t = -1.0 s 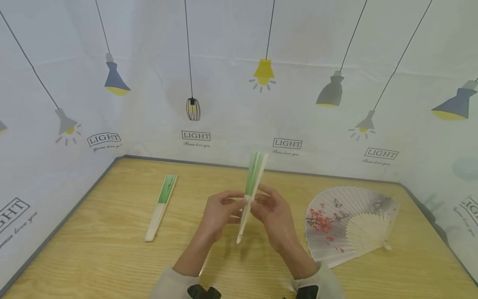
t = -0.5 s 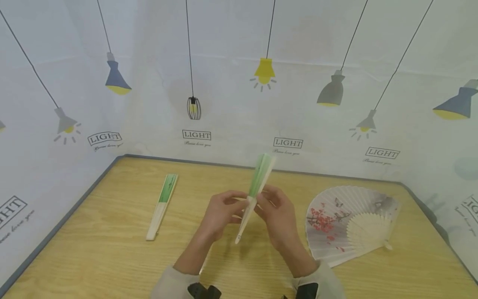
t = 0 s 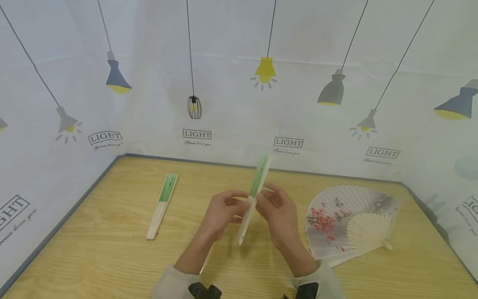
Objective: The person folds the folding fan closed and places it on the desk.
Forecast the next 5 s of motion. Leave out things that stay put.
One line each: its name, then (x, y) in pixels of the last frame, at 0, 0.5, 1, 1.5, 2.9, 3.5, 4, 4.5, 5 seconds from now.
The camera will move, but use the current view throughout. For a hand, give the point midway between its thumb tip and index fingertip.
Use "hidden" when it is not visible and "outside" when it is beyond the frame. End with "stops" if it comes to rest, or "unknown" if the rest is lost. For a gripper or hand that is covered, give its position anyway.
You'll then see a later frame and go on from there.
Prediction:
green folding fan: (253, 198) (246, 198) (218, 199) (198, 202) (190, 205) stops
left hand: (250, 197) (242, 196) (216, 196) (198, 200) (190, 197) (247, 193) (332, 246) (348, 272) (349, 273)
right hand: (258, 188) (253, 189) (225, 196) (207, 202) (204, 201) (287, 183) (365, 200) (397, 215) (390, 220)

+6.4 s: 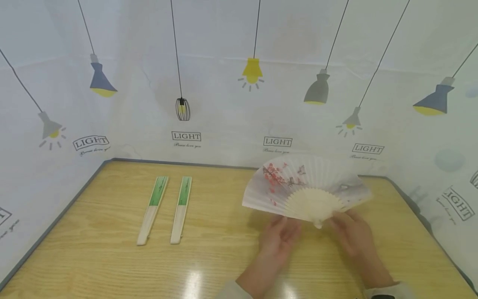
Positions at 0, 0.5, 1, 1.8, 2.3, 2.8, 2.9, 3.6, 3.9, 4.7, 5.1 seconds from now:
white folding fan with red blossoms: (308, 189) (304, 185) (289, 183) (285, 185) (285, 187) (284, 188) (284, 188) (282, 190) (282, 190) (280, 192) (279, 193)
left hand: (284, 212) (274, 208) (258, 206) (258, 203) stops

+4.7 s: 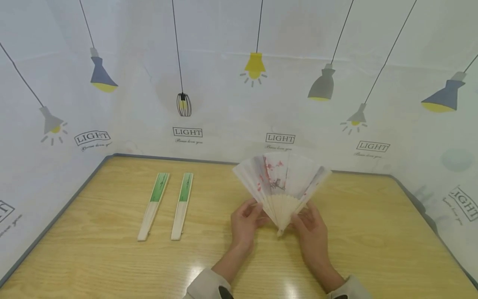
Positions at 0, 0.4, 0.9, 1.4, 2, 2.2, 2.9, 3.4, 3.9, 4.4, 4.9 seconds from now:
white folding fan with red blossoms: (282, 190) (281, 191) (279, 192) (279, 194) (277, 195) (277, 196) (275, 197) (276, 198) (275, 199) stops
right hand: (295, 203) (293, 204) (292, 204) (295, 203) (292, 203) (289, 205) (287, 207) (287, 207) (286, 208) stops

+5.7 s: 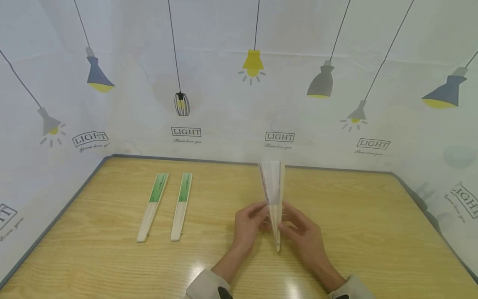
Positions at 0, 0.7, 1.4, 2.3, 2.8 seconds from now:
white folding fan with red blossoms: (274, 203) (274, 204) (275, 206) (261, 204) (222, 206)
left hand: (269, 202) (270, 203) (272, 204) (257, 201) (220, 202)
right hand: (280, 211) (278, 212) (278, 212) (264, 208) (225, 204)

